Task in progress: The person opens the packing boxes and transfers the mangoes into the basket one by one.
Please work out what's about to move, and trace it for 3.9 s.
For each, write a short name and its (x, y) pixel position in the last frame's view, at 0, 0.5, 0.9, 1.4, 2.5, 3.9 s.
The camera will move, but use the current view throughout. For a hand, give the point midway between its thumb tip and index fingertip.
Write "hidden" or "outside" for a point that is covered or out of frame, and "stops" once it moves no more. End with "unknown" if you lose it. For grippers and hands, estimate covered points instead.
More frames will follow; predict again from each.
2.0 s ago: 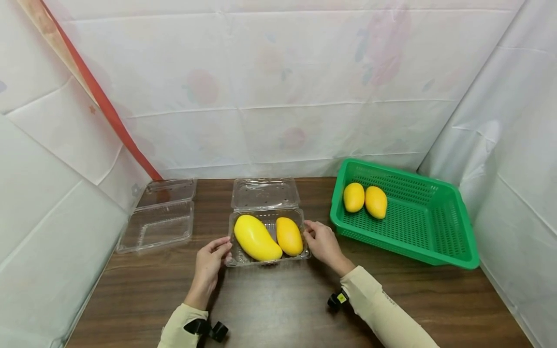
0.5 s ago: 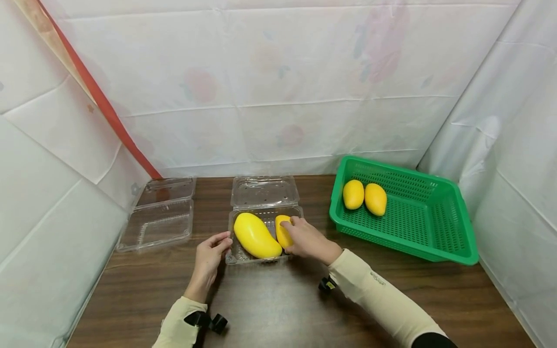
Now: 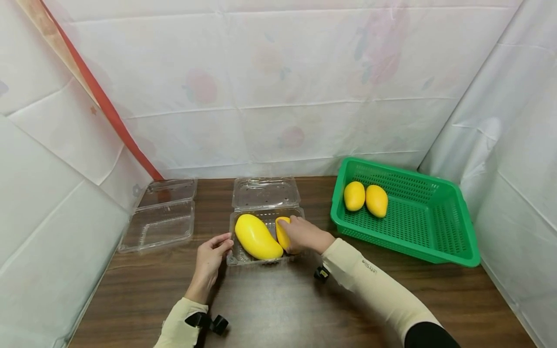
small orange-yellow mango: (286, 235) (285, 235) (285, 235) (285, 234) (282, 225) (316, 199)
right hand: (275, 237) (271, 238) (270, 238) (270, 237) (269, 229) (303, 200)

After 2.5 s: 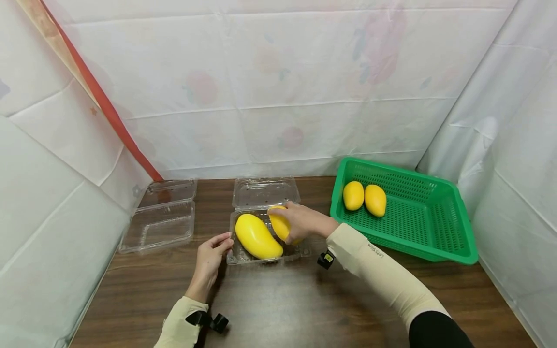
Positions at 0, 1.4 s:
small orange-yellow mango: (282, 224) (315, 198)
right hand: (269, 228) (302, 199)

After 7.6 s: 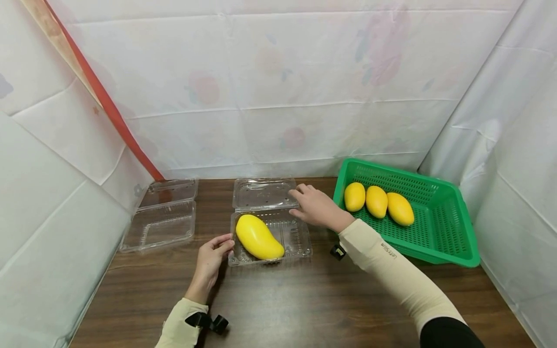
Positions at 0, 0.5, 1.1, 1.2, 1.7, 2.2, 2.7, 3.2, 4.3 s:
large long yellow mango: (259, 238) (259, 238) (258, 238) (258, 238) (258, 238) (258, 238) (259, 238) (264, 234) (276, 209)
right hand: (281, 203) (264, 217) (250, 232) (248, 232) (244, 232) (244, 236) (244, 236) (249, 230) (262, 204)

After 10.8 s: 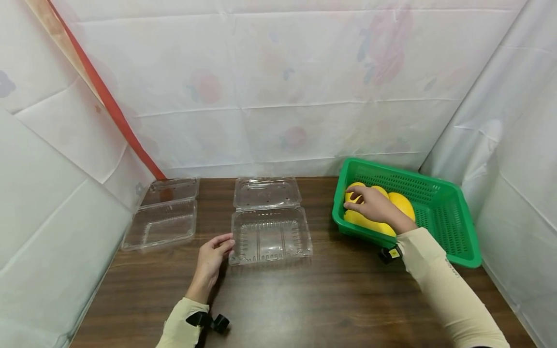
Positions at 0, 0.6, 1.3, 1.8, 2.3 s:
right hand: (338, 199) (318, 207) (302, 235) (299, 238) (299, 239)

